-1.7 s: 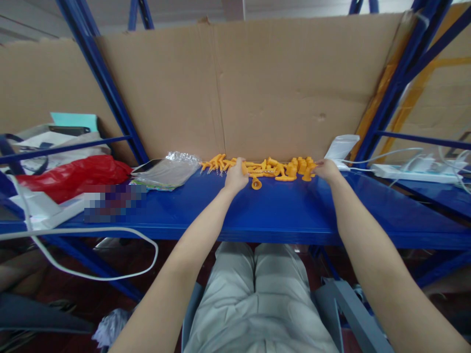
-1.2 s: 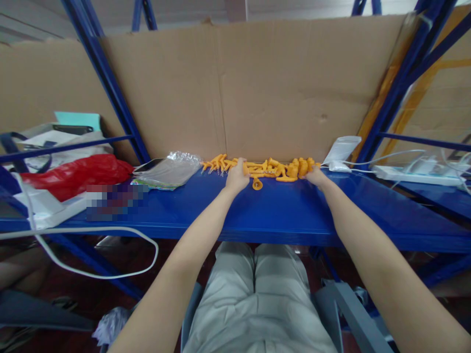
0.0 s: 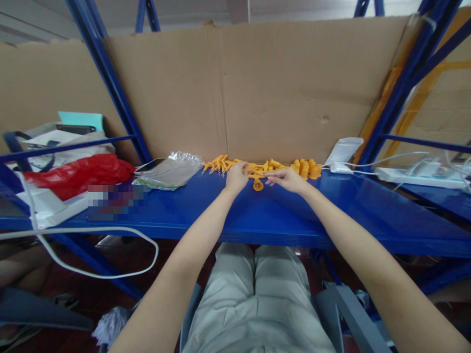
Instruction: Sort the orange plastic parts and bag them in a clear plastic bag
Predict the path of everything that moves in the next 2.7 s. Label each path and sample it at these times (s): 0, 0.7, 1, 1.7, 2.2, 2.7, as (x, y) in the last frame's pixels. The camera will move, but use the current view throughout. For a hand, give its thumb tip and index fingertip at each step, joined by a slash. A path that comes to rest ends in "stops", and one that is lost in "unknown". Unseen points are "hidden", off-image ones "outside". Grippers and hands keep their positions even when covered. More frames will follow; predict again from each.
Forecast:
left hand: (245, 170)/(250, 164) (261, 183)/(265, 179) (254, 179)/(262, 179) (265, 196)/(260, 194) (260, 192)/(256, 192) (252, 182)/(252, 182)

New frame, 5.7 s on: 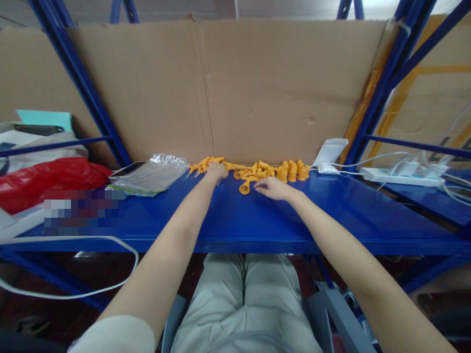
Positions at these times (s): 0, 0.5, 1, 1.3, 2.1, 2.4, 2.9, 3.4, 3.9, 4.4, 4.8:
orange plastic handle with metal screw: hidden (248, 179) (245, 190) (238, 188) (241, 186) (240, 182) (240, 167) (237, 167) stops
orange flanged plastic cap: (244, 188) (244, 188) (257, 192) (253, 190) (258, 187) (260, 185) (262, 166) stops
left hand: (227, 171)/(222, 166) (241, 181)/(249, 179) (248, 193)/(245, 188) (235, 190)/(238, 184) (237, 188)/(239, 186) (238, 185)/(241, 177) (239, 173)/(240, 162) (234, 172)/(237, 159) (233, 171)/(234, 155) stops
right hand: (256, 189)/(250, 191) (257, 189)/(251, 192) (251, 189)/(253, 192) (253, 193)/(254, 189) (259, 191)/(257, 186) (260, 188)/(259, 182) (264, 170)/(259, 163) (259, 167)/(259, 165) (257, 170)/(260, 167) (257, 171)/(262, 167) (260, 172)/(259, 165)

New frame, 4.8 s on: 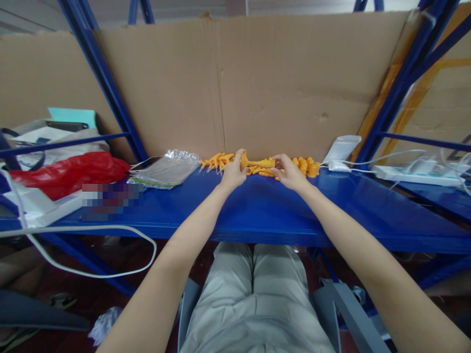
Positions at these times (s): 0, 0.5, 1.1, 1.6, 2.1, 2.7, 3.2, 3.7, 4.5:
orange plastic handle with metal screw: (247, 162) (247, 162) (246, 162) (246, 163) (246, 164) (246, 163) (248, 162) (244, 163) (240, 172)
left hand: (245, 169)/(244, 151) (244, 169)/(244, 150) (245, 169)/(244, 151) (244, 169)/(245, 151) (245, 171)/(245, 153) (244, 170)/(244, 152) (244, 168)/(245, 149) (245, 170)/(244, 154) (245, 178)/(244, 163)

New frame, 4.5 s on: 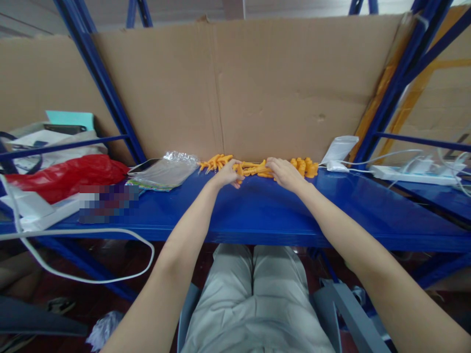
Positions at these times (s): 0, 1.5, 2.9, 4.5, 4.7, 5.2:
orange plastic handle with metal screw: (238, 174) (242, 181) (261, 178) (232, 159) stops
orange flanged plastic cap: (267, 169) hidden (310, 175) stops
left hand: (244, 179)/(242, 164) (240, 188)/(239, 174) (263, 178)/(267, 175) (238, 165)/(238, 161) (234, 168)/(233, 168) (236, 171)/(238, 165)

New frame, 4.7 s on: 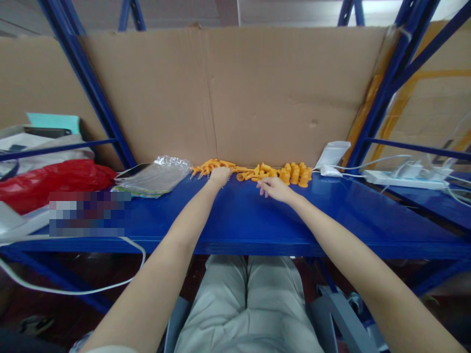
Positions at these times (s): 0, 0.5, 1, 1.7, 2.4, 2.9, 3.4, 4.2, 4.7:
orange plastic handle with cap: hidden (244, 170) (248, 172) (244, 163) (263, 172) (265, 174) (263, 180) (259, 182) (250, 177)
orange plastic handle with cap: hidden (258, 179) (258, 179) (258, 179) (258, 179) (256, 189) (251, 185) (248, 185) (252, 184)
left hand: (227, 173)/(227, 173) (230, 176)/(232, 170) (243, 180)/(245, 176) (243, 159)/(242, 157) (265, 174)/(264, 168) (261, 190)/(258, 178) (248, 192)/(255, 182) (246, 192)/(250, 183) (241, 182)/(245, 174)
right hand: (254, 182)/(257, 191) (256, 187)/(259, 195) (258, 191)/(260, 197) (258, 190)/(258, 196) (256, 185)/(256, 183) (256, 184)/(260, 176) (259, 187)/(258, 180) (261, 188)/(256, 181) (257, 171)/(264, 178)

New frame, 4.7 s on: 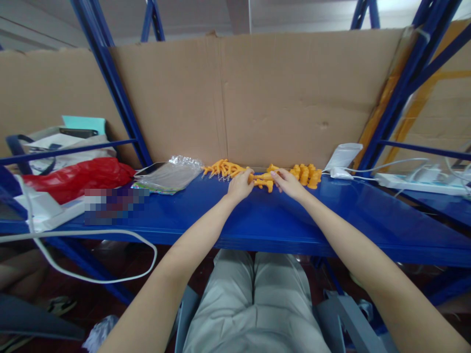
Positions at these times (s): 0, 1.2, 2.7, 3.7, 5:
left hand: (251, 181)/(254, 173) (247, 173)/(250, 157) stops
right hand: (267, 171)/(274, 178) (266, 178)/(268, 171) (273, 167)/(271, 169) (271, 169)/(271, 173) (273, 170)/(272, 168)

